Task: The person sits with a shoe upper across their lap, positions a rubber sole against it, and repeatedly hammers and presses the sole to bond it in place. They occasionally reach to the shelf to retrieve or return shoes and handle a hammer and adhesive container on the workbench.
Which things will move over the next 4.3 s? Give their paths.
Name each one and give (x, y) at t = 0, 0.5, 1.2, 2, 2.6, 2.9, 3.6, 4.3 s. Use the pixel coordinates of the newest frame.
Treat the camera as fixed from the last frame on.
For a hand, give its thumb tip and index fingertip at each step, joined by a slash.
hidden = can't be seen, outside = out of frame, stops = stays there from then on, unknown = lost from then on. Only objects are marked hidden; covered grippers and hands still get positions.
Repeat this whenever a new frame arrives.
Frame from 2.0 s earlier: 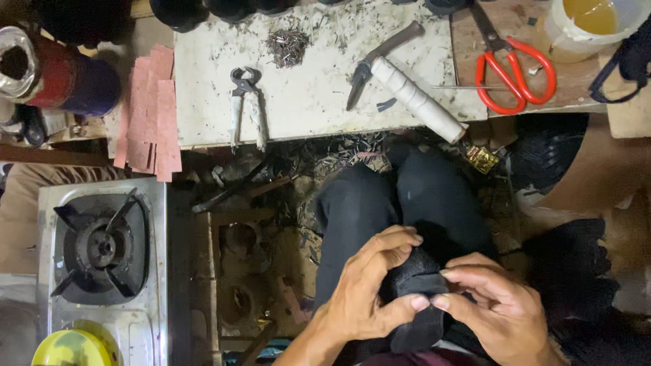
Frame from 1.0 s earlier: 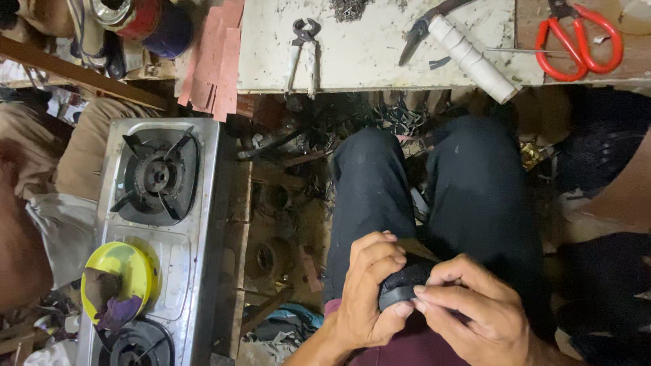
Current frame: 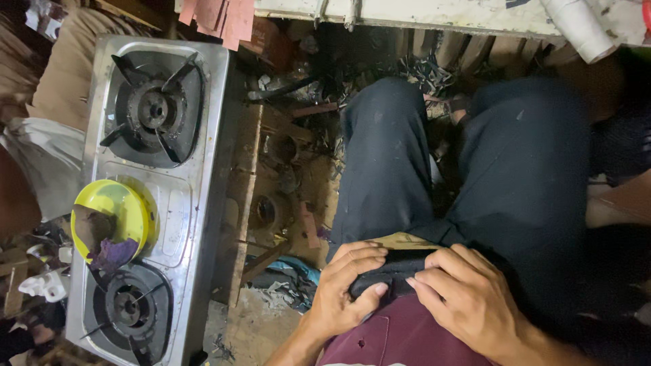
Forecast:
black shoe with rubber sole on a wooden last: (399, 269) (408, 267) (427, 268) (449, 267) (460, 277) (461, 282) (453, 277) (447, 288)
left hand: (381, 289)/(380, 261) (384, 283)/(378, 259) (384, 294)/(391, 251) (450, 281)/(450, 239) (444, 284)/(446, 250) (443, 297)/(455, 257) (443, 304)/(456, 260) (432, 317)/(450, 277)
right hand: (414, 287)/(420, 282) (441, 284)/(454, 271) (453, 280)/(466, 254) (457, 275)/(471, 267) (474, 296)/(485, 277) (472, 296)/(487, 285) (463, 297)/(473, 288) (458, 314)/(460, 281)

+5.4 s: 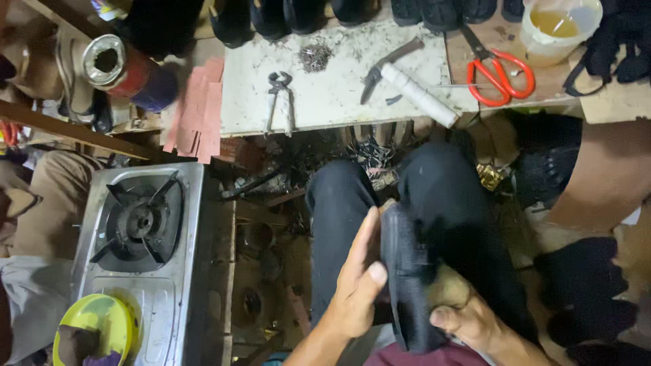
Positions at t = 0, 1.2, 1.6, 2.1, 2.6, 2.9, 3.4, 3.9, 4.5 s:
black shoe with rubber sole on a wooden last: (410, 280) (388, 277) (374, 278) (401, 299) (390, 305) (388, 311) (399, 304) (409, 306) (370, 297)
left hand: (386, 267)/(374, 212) (354, 254)/(354, 230) (375, 291)/(360, 252) (401, 337)/(388, 293) (357, 322)/(350, 294) (350, 342)/(355, 306) (388, 335)/(381, 308) (380, 340)/(374, 311) (309, 275)/(317, 227)
right hand: (436, 318)/(409, 291) (422, 271)/(416, 248) (388, 291)/(389, 266) (408, 325)/(425, 307) (417, 323)/(414, 286) (417, 325)/(415, 298) (409, 321)/(420, 298) (441, 327)/(430, 286) (422, 293)/(414, 297)

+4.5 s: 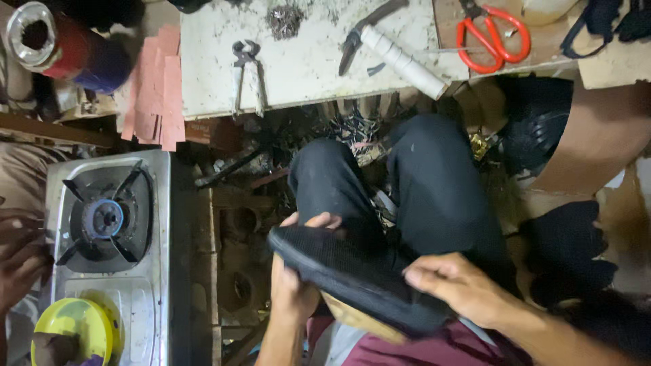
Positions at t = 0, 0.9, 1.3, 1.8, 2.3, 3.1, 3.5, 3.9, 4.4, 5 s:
black shoe with rubber sole on a wooden last: (358, 285) (387, 257) (400, 253) (404, 239) (395, 229) (397, 247) (378, 268) (390, 274) (412, 300) (438, 314)
hammer with white wrapped handle: (394, 55) (434, 197) (461, 229) (467, 210) (442, 183) (481, 253) (408, 321) (421, 320) (516, 305) (554, 325)
left hand: (290, 271)/(299, 215) (370, 185)/(374, 167) (395, 186)/(390, 168) (414, 198)/(393, 175) (416, 208)/(400, 162) (419, 261)/(404, 193) (365, 221)/(383, 231) (385, 242)/(394, 233) (442, 324)/(418, 248) (465, 344)/(456, 263)
right hand: (411, 275)/(403, 279) (457, 199)/(448, 156) (457, 236)/(448, 226) (452, 218)/(448, 218) (444, 186)/(439, 195) (454, 255)/(458, 208) (381, 314)/(393, 240) (390, 313)/(400, 236) (483, 300)/(473, 260) (504, 328)/(483, 286)

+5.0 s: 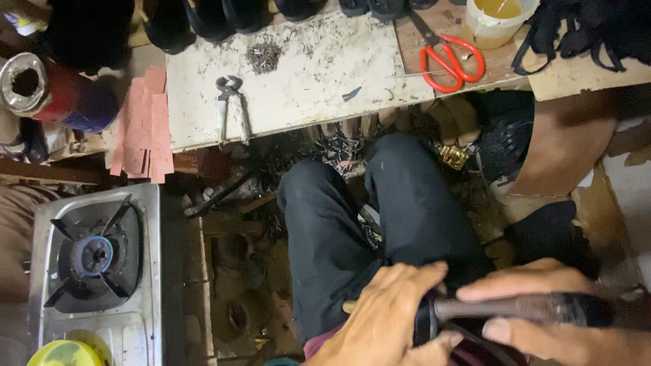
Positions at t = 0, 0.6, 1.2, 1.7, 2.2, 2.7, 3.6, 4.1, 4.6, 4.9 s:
black shoe with rubber sole on a wooden last: (425, 320) (413, 269) (379, 238) (381, 246) (385, 251) (378, 249) (387, 256) (390, 262) (387, 253) (391, 255)
hammer with white wrapped handle: (524, 317) (492, 317) (474, 337) (465, 289) (466, 273) (445, 237) (456, 252) (483, 233) (481, 226) (488, 228)
left hand: (453, 347)/(438, 269) (379, 278)/(417, 269) (371, 245)/(391, 239) (377, 257)/(382, 240) (379, 264)/(383, 246) (376, 259)/(380, 241) (388, 216)/(376, 201) (387, 220)/(379, 208) (391, 228)/(381, 212) (393, 235)/(383, 216)
right hand: (490, 329)/(467, 289) (468, 312)/(483, 267) (445, 330)/(442, 305) (439, 286)/(436, 271) (445, 272)/(440, 267) (412, 215)/(425, 238) (418, 243)/(413, 217) (441, 241)/(434, 215) (446, 240)/(440, 228) (456, 247)/(447, 238)

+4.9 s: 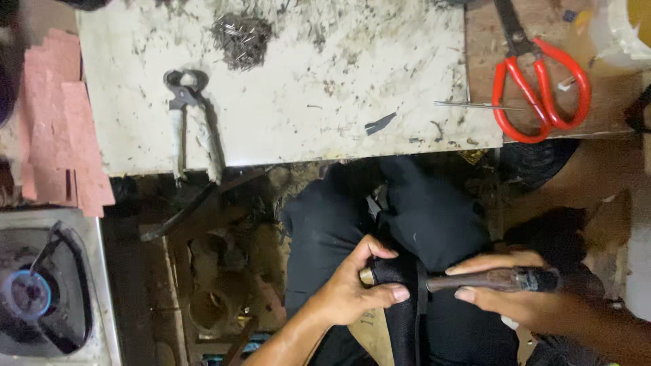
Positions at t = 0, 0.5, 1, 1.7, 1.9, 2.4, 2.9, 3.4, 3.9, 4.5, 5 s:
black shoe with rubber sole on a wooden last: (397, 320) (393, 309) (391, 303) (387, 338) (380, 313) (388, 294) (389, 292) (389, 291) (397, 320) (383, 245) (388, 244)
hammer with white wrapped handle: (511, 288) (502, 280) (494, 255) outside outside (489, 346) outside outside outside (447, 303) (444, 320)
left hand: (403, 296)/(392, 261) (397, 307)/(389, 266) (394, 309)/(388, 269) (316, 337)/(356, 322) (359, 315)/(386, 300) (379, 313)/(387, 286) (379, 308)/(390, 286) (378, 299)/(395, 288) (375, 344)/(392, 300) (319, 270)/(319, 241) (321, 259)/(323, 235)
right hand: (469, 303)/(459, 282) (471, 301)/(460, 283) (456, 278)/(446, 268) outside outside (453, 339)/(442, 322) (457, 360)/(442, 338) outside/(444, 354) outside/(468, 333) (454, 337)/(451, 299) (427, 342)/(424, 305)

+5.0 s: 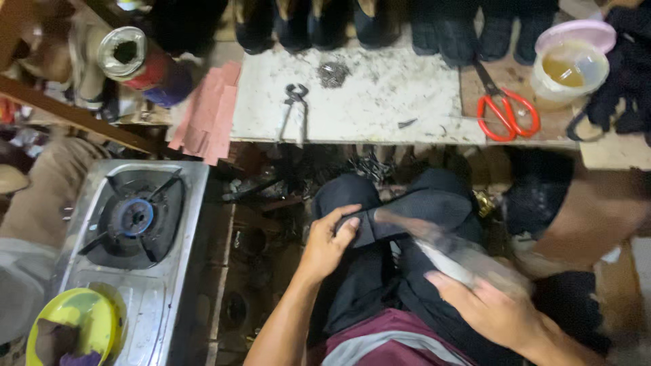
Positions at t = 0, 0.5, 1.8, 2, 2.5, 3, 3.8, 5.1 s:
black shoe with rubber sole on a wooden last: (407, 217) (407, 214) (413, 213) (404, 215) (409, 211) (392, 234) (385, 274) (412, 257)
hammer with white wrapped handle: (450, 264) (445, 253) (484, 249) (482, 249) (413, 272) (452, 229) (415, 244) (416, 127)
left hand: (355, 221)/(358, 209) (389, 247)/(380, 197) (379, 248)/(379, 191) (375, 250)/(356, 201) (371, 247)/(355, 201) (363, 246)/(347, 199) (384, 258)/(370, 219) (351, 267)/(341, 219)
right hand: (436, 282)/(434, 256) (440, 267)/(452, 258) (471, 265)/(483, 248) (465, 264)/(479, 258) (407, 283)/(411, 265) (439, 254)/(443, 247) (406, 255)/(415, 239) (459, 257)/(454, 227)

